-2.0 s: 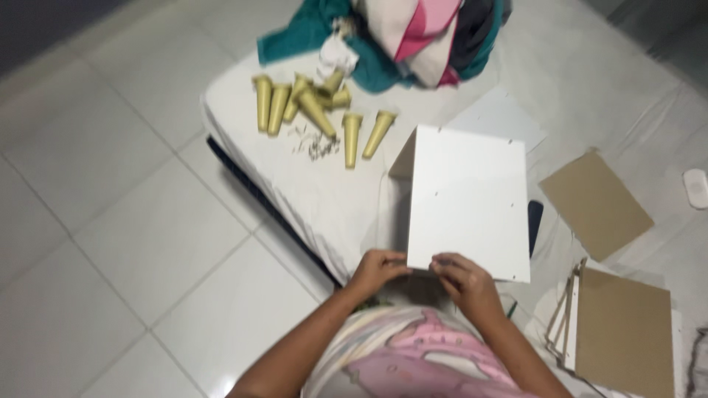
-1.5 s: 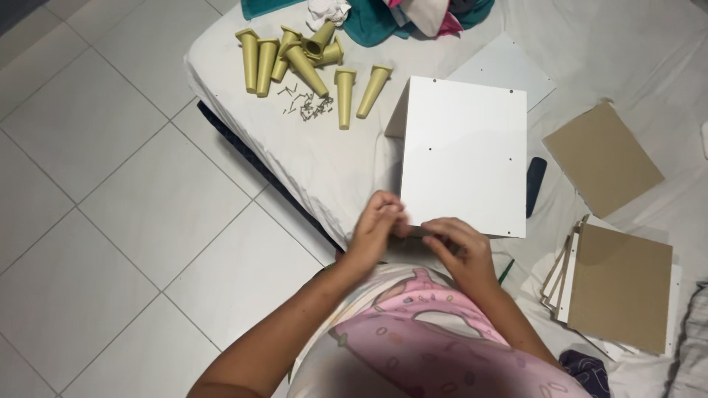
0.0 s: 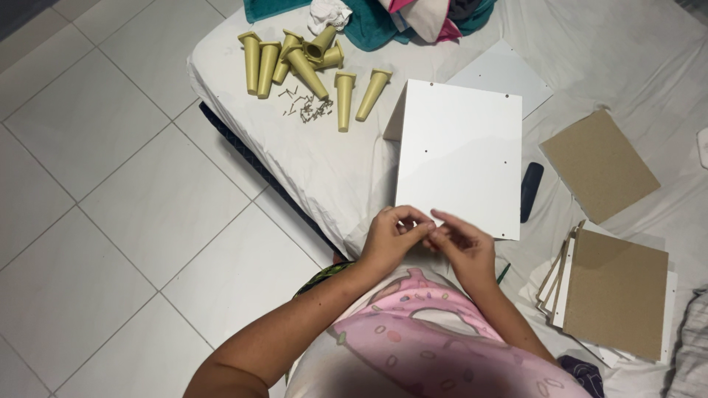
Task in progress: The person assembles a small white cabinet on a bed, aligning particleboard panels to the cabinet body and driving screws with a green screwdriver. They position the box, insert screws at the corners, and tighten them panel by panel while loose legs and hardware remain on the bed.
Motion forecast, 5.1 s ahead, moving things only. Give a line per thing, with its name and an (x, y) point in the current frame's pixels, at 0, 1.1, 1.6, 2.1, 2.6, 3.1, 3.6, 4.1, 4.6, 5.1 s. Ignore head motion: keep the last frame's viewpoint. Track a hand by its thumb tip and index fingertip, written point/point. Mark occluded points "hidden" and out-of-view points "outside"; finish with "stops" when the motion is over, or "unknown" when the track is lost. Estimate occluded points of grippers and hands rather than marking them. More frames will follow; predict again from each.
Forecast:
green screwdriver: (502, 273) (502, 273) (502, 273) (502, 273) (502, 273) (502, 273) (502, 273) (502, 273) (502, 273) (529, 288)
left hand: (431, 227)/(428, 226) (393, 206)/(385, 199) (394, 204)/(396, 210) (389, 200)/(388, 201) (381, 196)/(381, 198) (385, 199)/(385, 202) (389, 206)/(392, 207) (390, 207)/(393, 212) (392, 208)/(393, 207) (387, 206)/(386, 206)
right hand: (435, 235)/(434, 217) (512, 228)/(518, 229) (499, 229)/(505, 229) (522, 227)/(506, 215) (510, 224)/(496, 215) (519, 229)/(502, 216) (517, 227)/(502, 220) (520, 228)/(512, 219) (488, 274)/(499, 282) (489, 294)/(497, 295)

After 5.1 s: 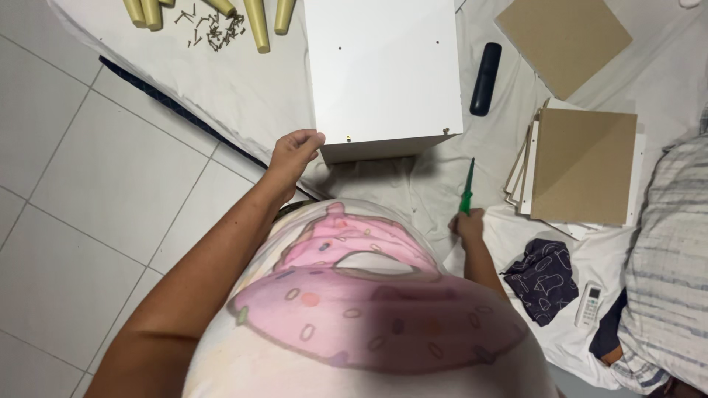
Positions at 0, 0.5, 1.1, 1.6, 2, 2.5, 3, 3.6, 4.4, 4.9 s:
white cabinet box: (385, 62) (367, 66) (342, 68) (340, 67) (340, 67) (338, 64) (336, 65) (339, 66) (346, 67) (346, 64)
green screwdriver: (467, 197) (519, 189) (21, 171) (17, 171) outside (27, 165) outside (59, 185) (53, 182) (82, 164)
left hand: (322, 137)/(324, 137) (327, 139)/(321, 127) (331, 154)/(331, 128) (331, 152)/(333, 128) stops
right hand: (459, 206)/(468, 206) (594, 196)/(602, 190) (395, 129)/(407, 113) (380, 122)/(395, 113) (344, 105)/(356, 94) (351, 114)/(359, 93) (341, 120)/(355, 99) (363, 125)/(389, 108) (375, 125)/(379, 108) (353, 105)/(364, 101)

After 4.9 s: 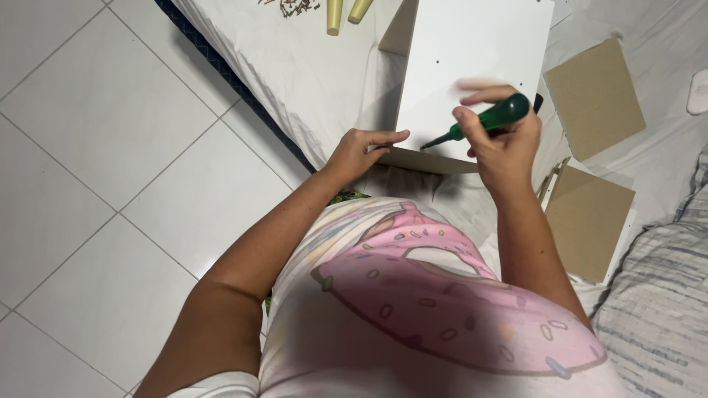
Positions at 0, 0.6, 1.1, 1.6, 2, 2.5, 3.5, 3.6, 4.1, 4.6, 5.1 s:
green screwdriver: (473, 124) (470, 132) (468, 130) (474, 121) (470, 132) (478, 122) (471, 140) (471, 135) (471, 141) (484, 134) (507, 135)
left hand: (388, 150)/(406, 132) (388, 151)/(406, 131) (385, 158)/(397, 106) (433, 153)/(438, 118) (449, 148)/(463, 138) (481, 142)/(483, 115) (465, 147)/(481, 129) (454, 151)/(470, 122) (395, 171)/(399, 144) (402, 165)/(405, 155) (402, 162)/(405, 151)
right hand: (462, 115)/(475, 114) (453, 126)/(483, 125) (448, 111)/(474, 122) (444, 97)/(491, 125) (492, 140)/(497, 114) (484, 84)/(531, 114) (478, 158)/(472, 119) (480, 142)/(469, 111) (477, 146)/(469, 115) (491, 133)/(488, 102) (510, 139)/(514, 107)

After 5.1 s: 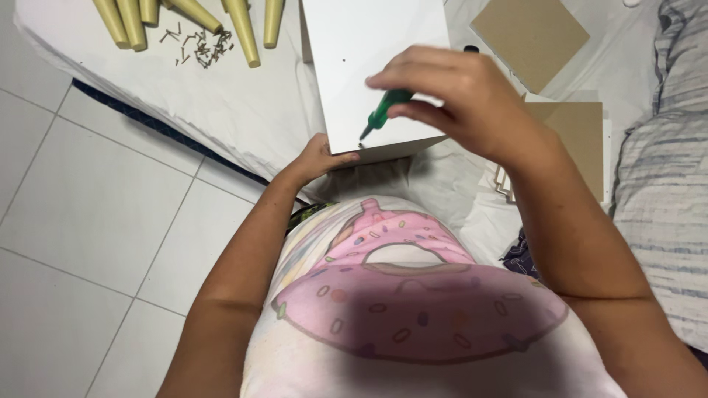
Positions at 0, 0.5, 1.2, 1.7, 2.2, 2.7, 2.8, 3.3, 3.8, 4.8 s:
white cabinet box: (378, 62) (387, 65) (389, 54) (381, 55) (379, 53) (374, 50) (373, 50) (368, 46) (368, 44) (362, 45)
green screwdriver: (384, 109) (528, 160) (434, 149) (440, 150) (506, 107) (506, 57) (503, 58) (490, 57) (476, 59) (452, 72)
left hand: (356, 158)/(357, 146) (339, 159)/(322, 153) (405, 117)/(419, 104) (401, 116)/(412, 104) (400, 116)/(412, 105) (400, 119)/(419, 104) (399, 120)/(418, 104) (397, 121)/(417, 103) (396, 123)/(416, 104) (397, 125)/(415, 110)
right hand: (390, 111)/(375, 82) (517, 113)/(521, 91) (429, 115)/(427, 108) (430, 116)/(427, 104) (519, 86)/(532, 64) (537, 25)/outside (530, 27)/(552, 0) (513, 27)/(530, 6) (490, 31)/(499, 12) (437, 49)/(468, 29)

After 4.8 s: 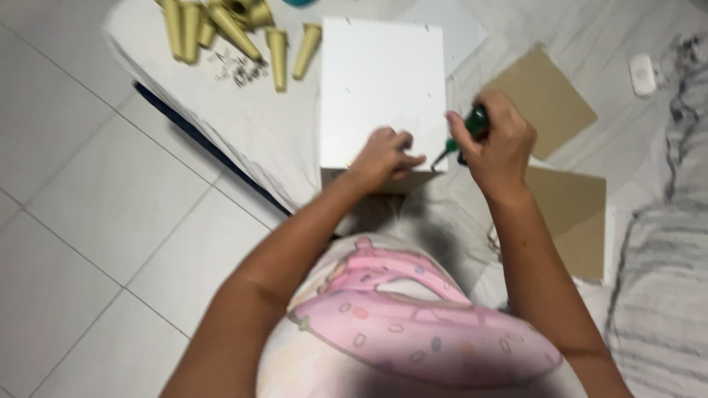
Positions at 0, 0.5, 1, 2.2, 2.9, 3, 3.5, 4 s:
white cabinet box: (383, 99) (383, 101) (383, 101) (383, 102) (398, 104) (398, 104) (387, 104) (386, 110)
green screwdriver: (459, 137) (467, 137) (470, 141) (466, 134) (476, 148) (471, 142) (471, 136) (466, 134)
left hand: (404, 172)/(423, 162) (406, 174)/(425, 162) (407, 175)/(425, 162) (407, 174)/(426, 160) (486, 170)/(485, 129) (485, 158)/(481, 134) (480, 151)/(478, 139) (474, 149)/(474, 142)
right hand: (448, 116)/(477, 104) (489, 124)/(486, 102) (473, 112)/(507, 110) (487, 113)/(480, 101) (474, 144)/(496, 120) (480, 145)/(498, 119) (453, 176)/(447, 165) (445, 174)/(443, 164)

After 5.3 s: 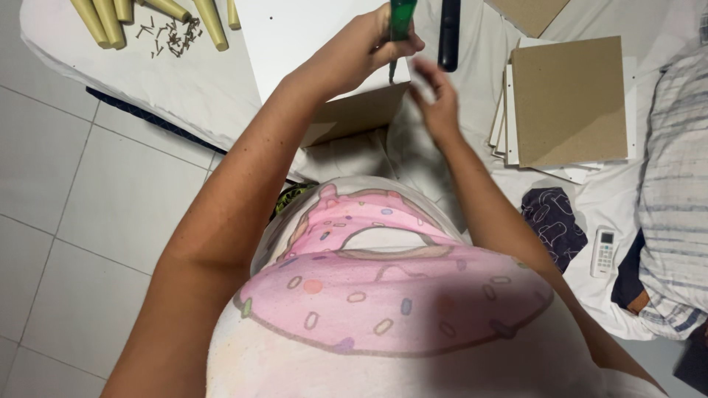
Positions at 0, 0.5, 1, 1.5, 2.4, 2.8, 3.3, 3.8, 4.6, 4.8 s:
green screwdriver: (399, 27) (396, 37) (404, 42) (414, 44) (414, 51) (404, 53) (403, 38) (401, 48) (402, 49) (412, 42)
left hand: (412, 49)/(409, 39) (407, 52)/(411, 36) (408, 40)/(412, 23) (425, 62)/(411, 19) (435, 71)/(423, 45) (427, 66)/(428, 40) (427, 45)/(430, 19) (411, 74)/(404, 23) (410, 72)/(417, 23) (414, 73)/(405, 37)
right hand: (413, 83)/(421, 58) (394, 15)/(400, 9) unknown

